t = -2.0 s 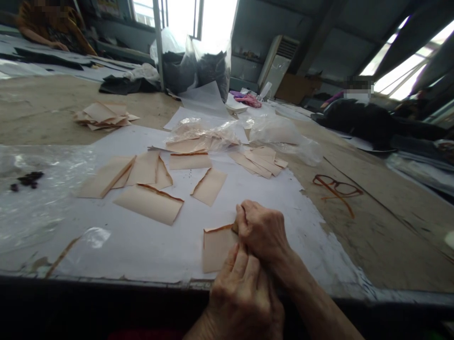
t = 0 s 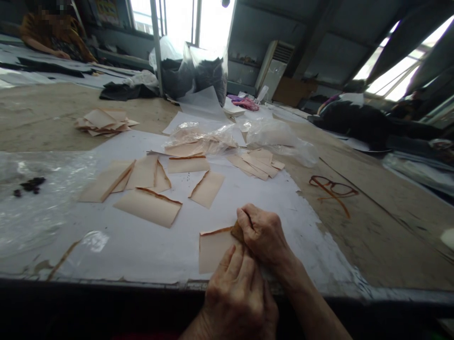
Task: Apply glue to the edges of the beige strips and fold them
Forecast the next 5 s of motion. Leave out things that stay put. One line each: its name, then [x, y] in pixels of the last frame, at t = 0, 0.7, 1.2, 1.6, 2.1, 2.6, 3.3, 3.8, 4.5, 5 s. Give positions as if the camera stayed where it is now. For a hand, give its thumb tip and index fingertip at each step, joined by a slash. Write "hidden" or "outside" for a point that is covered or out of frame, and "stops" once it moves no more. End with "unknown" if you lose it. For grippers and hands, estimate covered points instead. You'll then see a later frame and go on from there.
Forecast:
beige strip with brown glued edge: [223, 249] [226, 249] [226, 250] [232, 252] [229, 254] [226, 250] [228, 251] [229, 253] [230, 249] [236, 249]
flat yellow-brown scraper block: [238, 230] [243, 213] [232, 222] [241, 211] [227, 218] [229, 219] [233, 222] [240, 227] [239, 221] [244, 222]
left hand: [262, 282]/[265, 259] [261, 280]/[263, 255] [258, 281]/[265, 261] [265, 288]/[264, 255] [262, 281]/[266, 259] [261, 284]/[262, 260] [264, 288]/[266, 266] [264, 289]/[265, 262] [266, 290]/[267, 257] [241, 286]/[250, 258]
right hand: [242, 210]/[243, 221] [251, 192]/[247, 202] [234, 204]/[236, 213] [248, 192]/[245, 205] [231, 197]/[232, 204] [232, 204]/[234, 213] [238, 206]/[239, 212] [244, 203]/[243, 214] [249, 199]/[245, 213] [253, 201]/[252, 215]

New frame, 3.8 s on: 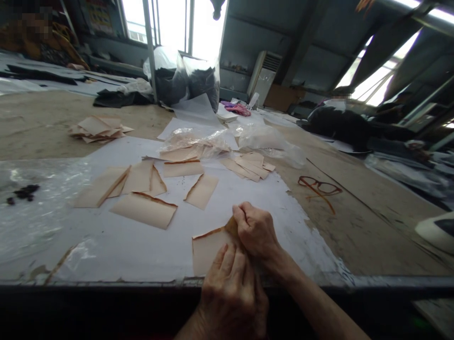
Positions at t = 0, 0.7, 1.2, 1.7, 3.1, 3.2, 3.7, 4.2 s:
flat yellow-brown scraper block: [233, 227] [232, 221] [236, 221] [273, 217] [220, 205] [221, 199] [219, 218] [223, 198]
left hand: [256, 282]/[256, 256] [257, 283]/[258, 252] [234, 280]/[242, 253] unknown
right hand: [236, 203]/[236, 213] [240, 199]/[238, 212] [244, 201]/[244, 214] [259, 210]/[257, 212] [228, 190]/[231, 196] [232, 186]/[235, 193] [225, 201]/[229, 209] [233, 185]/[233, 194]

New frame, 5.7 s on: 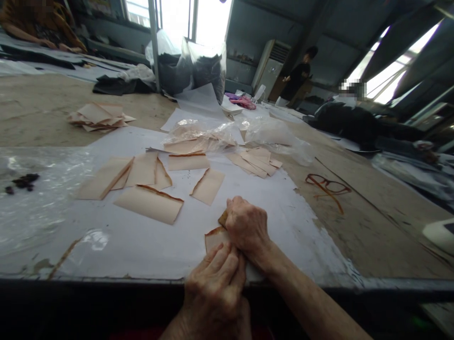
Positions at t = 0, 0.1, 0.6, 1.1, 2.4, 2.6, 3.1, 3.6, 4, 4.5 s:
beige strip with brown glued edge: [229, 248] [229, 249] [231, 245] [227, 250] [225, 249] [225, 251] [230, 251] [226, 249] [231, 253] [241, 255]
flat yellow-brown scraper block: [224, 219] [224, 218] [229, 193] [222, 218] [219, 218] [215, 211] [230, 219] [219, 218] [221, 199] [241, 220]
left hand: [234, 287]/[248, 254] [233, 285]/[248, 254] [235, 293]/[248, 252] [234, 289]/[249, 256] [232, 290]/[247, 256] [231, 289]/[247, 257] [237, 296]/[249, 253] [232, 288]/[248, 257] [233, 295]/[247, 252] [248, 291]/[263, 263]
right hand: [231, 203]/[233, 211] [230, 199]/[232, 207] [241, 180]/[238, 190] [228, 200]/[230, 209] [225, 198]/[228, 206] [223, 193]/[225, 201] [238, 196]/[235, 207] [224, 198]/[227, 206] [233, 185]/[232, 193] [250, 200]/[246, 210]

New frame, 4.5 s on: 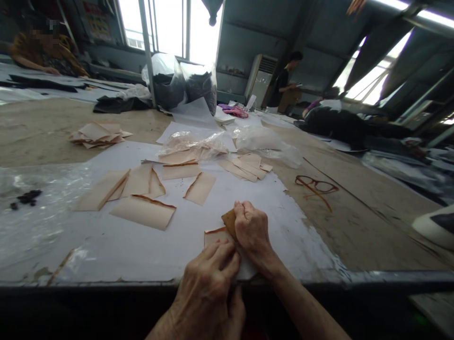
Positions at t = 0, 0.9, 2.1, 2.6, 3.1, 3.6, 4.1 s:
flat yellow-brown scraper block: [231, 222] [221, 223] [218, 222] [213, 210] [222, 222] [213, 209] [220, 224]
right hand: [238, 203]/[236, 212] [227, 205]/[230, 214] [224, 206]/[227, 215] [220, 195]/[223, 202] [230, 200]/[231, 209] [221, 193]/[223, 199] [227, 203]/[229, 212]

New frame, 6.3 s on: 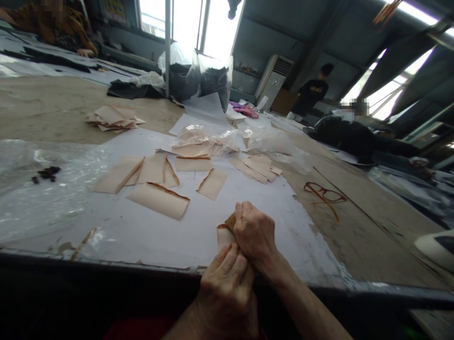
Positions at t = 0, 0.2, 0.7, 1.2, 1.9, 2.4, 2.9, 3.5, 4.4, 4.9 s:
flat yellow-brown scraper block: [231, 222] [229, 218] [225, 201] [228, 220] [231, 197] [229, 219] [221, 204] [230, 222] [241, 209] [225, 219]
left hand: [250, 283]/[258, 262] [248, 279]/[258, 257] [247, 280]/[256, 251] [248, 280]/[256, 256] [248, 279]/[256, 251] [249, 277]/[255, 254] [247, 278]/[255, 252] [248, 277]/[256, 252] [248, 282]/[255, 250] [244, 272]/[255, 255]
right hand: [240, 203]/[241, 212] [236, 200]/[238, 210] [237, 185]/[237, 193] [234, 203]/[236, 212] [242, 183]/[241, 191] [234, 203]/[236, 212] [233, 188]/[233, 196] [235, 205]/[237, 214] [250, 188]/[245, 199] [230, 200]/[232, 210]

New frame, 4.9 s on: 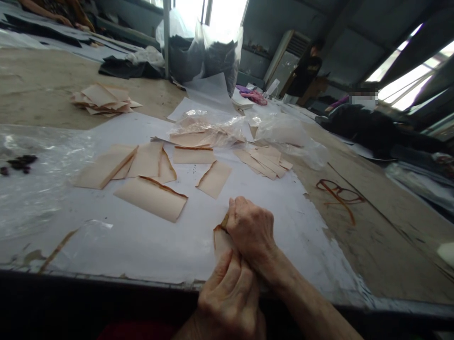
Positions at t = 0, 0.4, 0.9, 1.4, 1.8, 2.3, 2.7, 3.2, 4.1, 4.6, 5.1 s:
beige strip with brown glued edge: [236, 253] [241, 252] [240, 258] [239, 250] [241, 256] [246, 261] [252, 261] [244, 253] [242, 253] [256, 269] [245, 257]
flat yellow-brown scraper block: [226, 221] [218, 209] [232, 229] [221, 215] [233, 203] [260, 248] [265, 238] [243, 225] [226, 204] [259, 211] [232, 218]
left hand: [248, 290]/[262, 270] [247, 295]/[260, 272] [252, 301]/[264, 268] [248, 290]/[261, 268] [247, 296]/[261, 266] [243, 270]/[254, 266] [269, 305]/[277, 276] [269, 293]/[279, 274] [271, 289]/[284, 275] [274, 315]/[290, 305] [266, 296]/[283, 288]
right hand: [234, 201]/[235, 211] [231, 192]/[231, 200] [242, 205]/[240, 214] [230, 195]/[231, 204] [247, 184]/[243, 193] [273, 224]/[268, 237] [277, 214]/[270, 227] [252, 207]/[252, 216] [236, 187]/[236, 194] [266, 191]/[260, 204] [245, 200]/[244, 208]

